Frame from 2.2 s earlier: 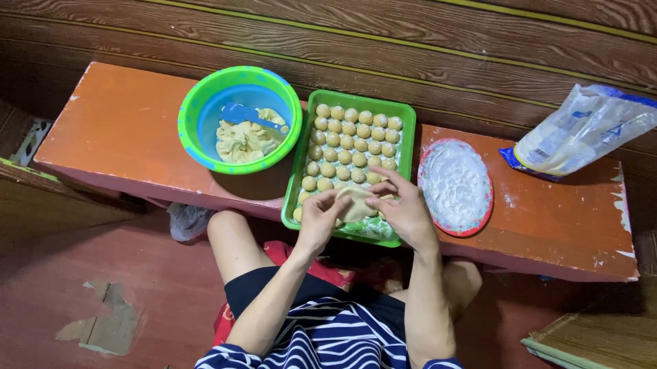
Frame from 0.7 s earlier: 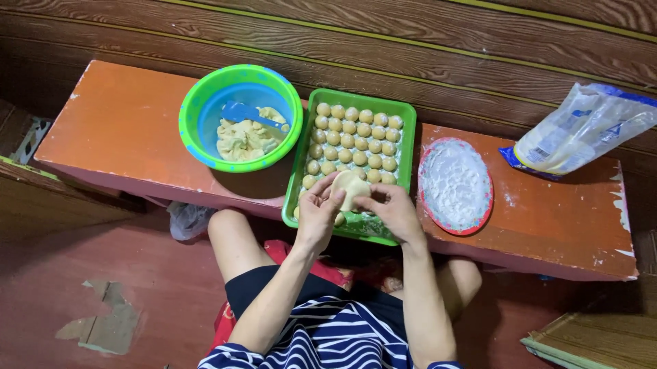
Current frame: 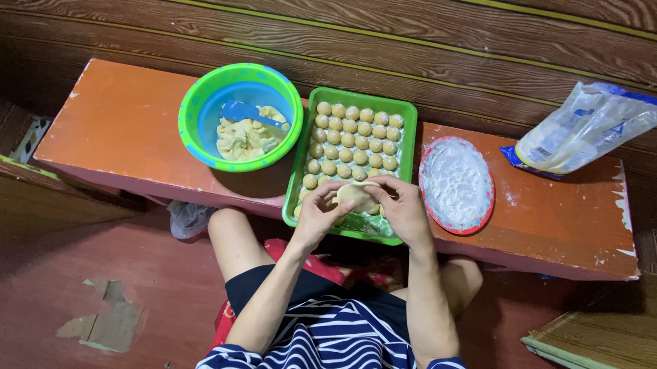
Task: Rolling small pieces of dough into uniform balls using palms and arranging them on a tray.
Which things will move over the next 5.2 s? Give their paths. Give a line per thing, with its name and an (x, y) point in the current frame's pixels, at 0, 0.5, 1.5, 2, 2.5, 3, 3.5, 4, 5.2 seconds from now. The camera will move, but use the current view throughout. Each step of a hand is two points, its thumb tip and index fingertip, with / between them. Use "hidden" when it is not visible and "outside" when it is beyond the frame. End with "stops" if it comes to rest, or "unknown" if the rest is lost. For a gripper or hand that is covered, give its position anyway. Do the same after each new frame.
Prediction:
left hand: (356, 202)/(349, 183) (340, 185)/(343, 182) (351, 193)/(353, 190) (361, 197)/(362, 187) (346, 186)/(346, 173) (353, 194)/(354, 175) (351, 187)/(352, 184) stops
right hand: (364, 185)/(361, 180) (359, 199)/(361, 183) (362, 190)/(360, 185) (363, 201)/(360, 193) (362, 197)/(363, 187) (360, 195)/(363, 185) (357, 196)/(359, 180) (359, 191)/(361, 173) (353, 197)/(358, 178)

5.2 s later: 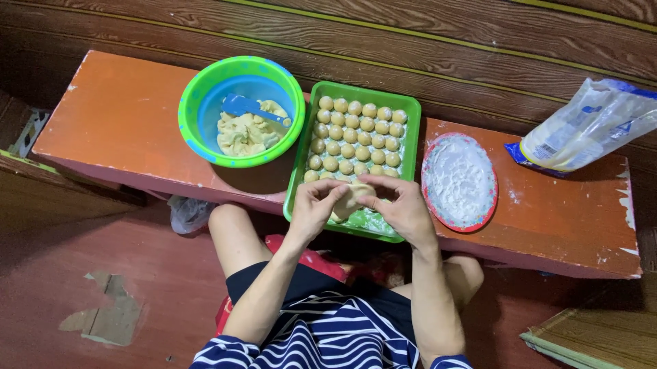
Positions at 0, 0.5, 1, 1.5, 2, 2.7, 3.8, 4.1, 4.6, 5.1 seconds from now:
left hand: (349, 184)/(352, 181) (347, 186)/(350, 175) (353, 192)/(351, 184) (349, 181)/(348, 174) (333, 177)/(335, 173) (348, 185)/(346, 182) (336, 181)/(341, 182) (342, 184)/(338, 179) (345, 187)/(342, 180) (326, 176)/(326, 175)

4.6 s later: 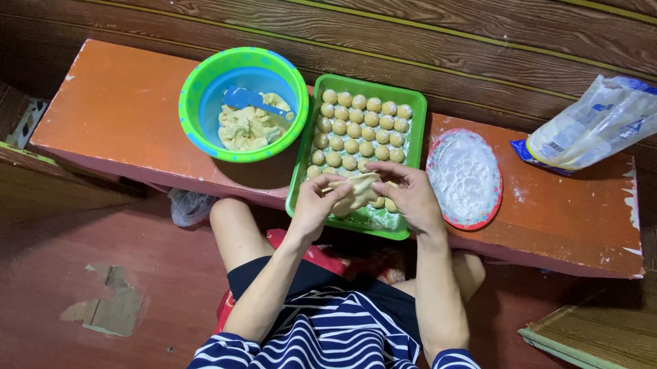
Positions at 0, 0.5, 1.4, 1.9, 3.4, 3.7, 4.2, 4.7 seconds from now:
small piece of pale yellow dough: (354, 192) (347, 191) (358, 178) (337, 174) (338, 191) (334, 187) (328, 180) (328, 179)
left hand: (350, 185)/(346, 177) (330, 173)/(330, 171) (325, 164)/(341, 165) (278, 157)/(344, 142) (279, 173)/(342, 148) (278, 173)/(331, 142) (275, 176)/(316, 139) (281, 175)/(319, 141)
right hand: (367, 185)/(368, 162) (361, 190)/(366, 173) (356, 162)/(355, 162) (360, 183)/(367, 155) (337, 208)/(363, 178) (331, 213)/(377, 161) (335, 227)/(356, 189) (329, 222)/(339, 186)

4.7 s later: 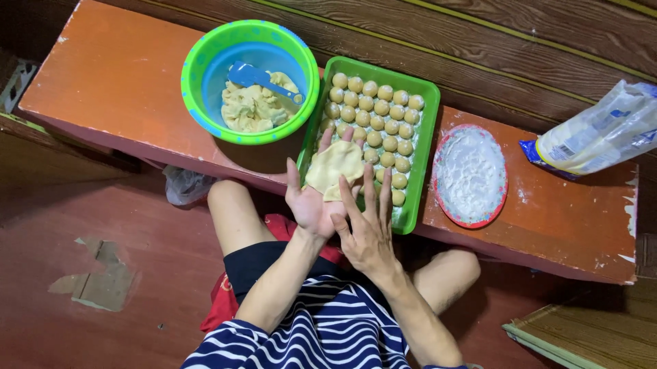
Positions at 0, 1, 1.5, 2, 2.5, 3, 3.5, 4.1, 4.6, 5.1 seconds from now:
small piece of pale yellow dough: (335, 169) (346, 178) (347, 183) (354, 195) (350, 191) (361, 215) (355, 202) (360, 184) (358, 180) (351, 177)
left hand: (287, 161)/(328, 128) (294, 155)/(351, 129) (299, 156)/(360, 138) (303, 162)/(374, 150) (309, 153)/(379, 157) (326, 169)/(391, 197) (316, 158)/(383, 177) (302, 162)/(372, 145) (295, 155)/(365, 134) (296, 159)/(352, 136)
right hand: (333, 213)/(346, 177) (370, 198)/(385, 161) (364, 193)/(368, 159) (367, 186)/(376, 156) (350, 204)/(353, 170) (355, 201)/(344, 184) (351, 220)/(353, 177) (345, 180)/(377, 162) (354, 181)/(374, 176) (335, 188)/(355, 179)

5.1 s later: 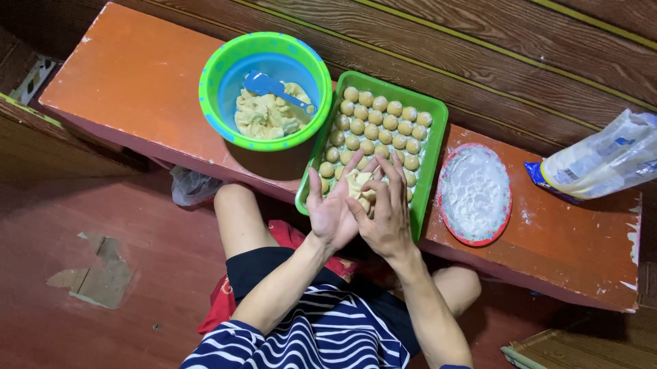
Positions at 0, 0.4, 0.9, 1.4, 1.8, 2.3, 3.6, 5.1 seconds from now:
small piece of pale yellow dough: (360, 189) (360, 188) (365, 192) (372, 198) (357, 200) (368, 202) (364, 218) (349, 196)
left hand: (307, 168)/(362, 149) (305, 170)/(362, 147) (305, 164)/(376, 146) (317, 184)/(383, 163) (303, 168)/(373, 157) (311, 186)/(382, 167) (309, 179)/(390, 174) (310, 160)/(369, 160)
right hand: (344, 198)/(364, 190) (347, 200)/(374, 190) (361, 210)/(395, 187) (365, 207)/(404, 168) (371, 219)/(377, 188) (366, 216)/(375, 199) (369, 192)/(356, 184) (346, 239)/(354, 195)

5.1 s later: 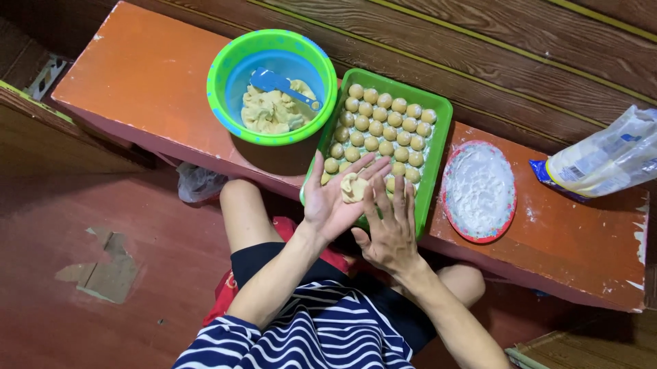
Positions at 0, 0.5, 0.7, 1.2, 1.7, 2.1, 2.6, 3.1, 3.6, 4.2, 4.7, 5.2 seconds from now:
small piece of pale yellow dough: (353, 188) (353, 194) (353, 187) (352, 195) (361, 197) (357, 192) (350, 195) (352, 199) (359, 200) (363, 205) (359, 191) (369, 191)
left hand: (315, 152)/(373, 152) (307, 162)/(370, 153) (306, 158)/(365, 151) (320, 168)/(376, 162) (316, 184)/(380, 160) (314, 169)/(370, 156) (314, 167)/(367, 160) (322, 159)/(369, 160) (341, 169)/(387, 172) (343, 167)/(402, 183) (336, 159)/(382, 162) (339, 172)/(391, 170)
right hand: (350, 230)/(357, 187) (343, 224)/(352, 183) (336, 239)/(341, 194) (349, 217)/(344, 186) (339, 208)/(378, 175) (342, 193)/(357, 173) (334, 186)/(349, 169) (372, 185)/(362, 175) (351, 204)/(356, 187) (350, 208)/(360, 199) (341, 209)/(383, 173) (358, 199)/(394, 172)

